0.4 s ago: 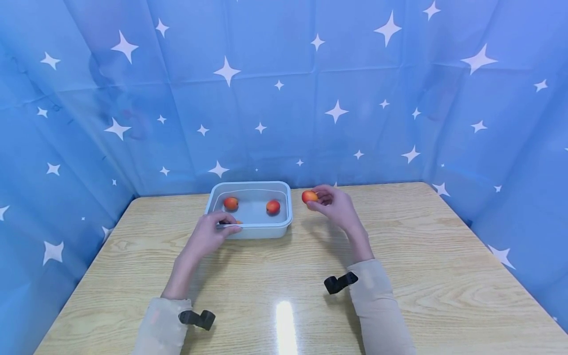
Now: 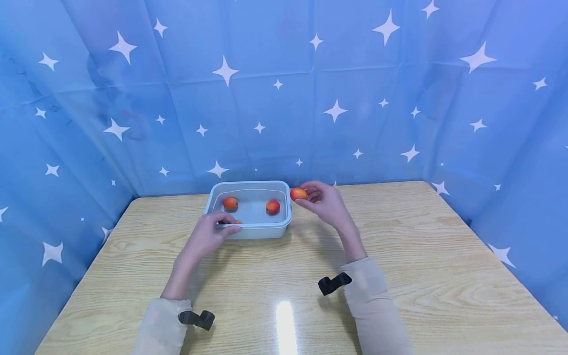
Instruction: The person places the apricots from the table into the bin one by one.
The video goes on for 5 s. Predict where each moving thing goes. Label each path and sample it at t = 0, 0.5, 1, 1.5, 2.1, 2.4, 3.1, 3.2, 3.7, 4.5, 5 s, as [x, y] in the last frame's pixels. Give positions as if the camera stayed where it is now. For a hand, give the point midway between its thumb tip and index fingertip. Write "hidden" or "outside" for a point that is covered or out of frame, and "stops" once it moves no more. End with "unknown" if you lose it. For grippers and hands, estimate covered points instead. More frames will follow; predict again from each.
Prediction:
red-orange apricot: [298, 194] [286, 197] [273, 203] [263, 220] stops
orange apricot: [314, 201] [314, 201] [314, 201] [314, 201] [314, 201] [314, 201] [314, 201] [314, 201] [313, 201] [313, 199] [307, 189]
right hand: [305, 196] [293, 200] [278, 205] [276, 204] [289, 193] [298, 187] [313, 191] [314, 192] [318, 200] [318, 199] [311, 188]

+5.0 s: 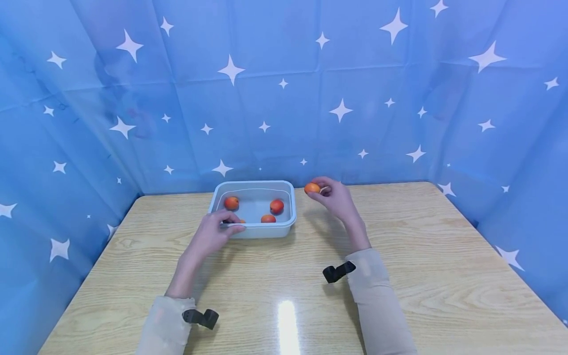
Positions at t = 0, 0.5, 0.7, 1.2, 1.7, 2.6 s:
orange apricot: [312, 188] [298, 185] [293, 186] [276, 196] [258, 208] [258, 208]
right hand: [316, 188] [303, 185] [297, 186] [280, 197] [269, 205] unknown

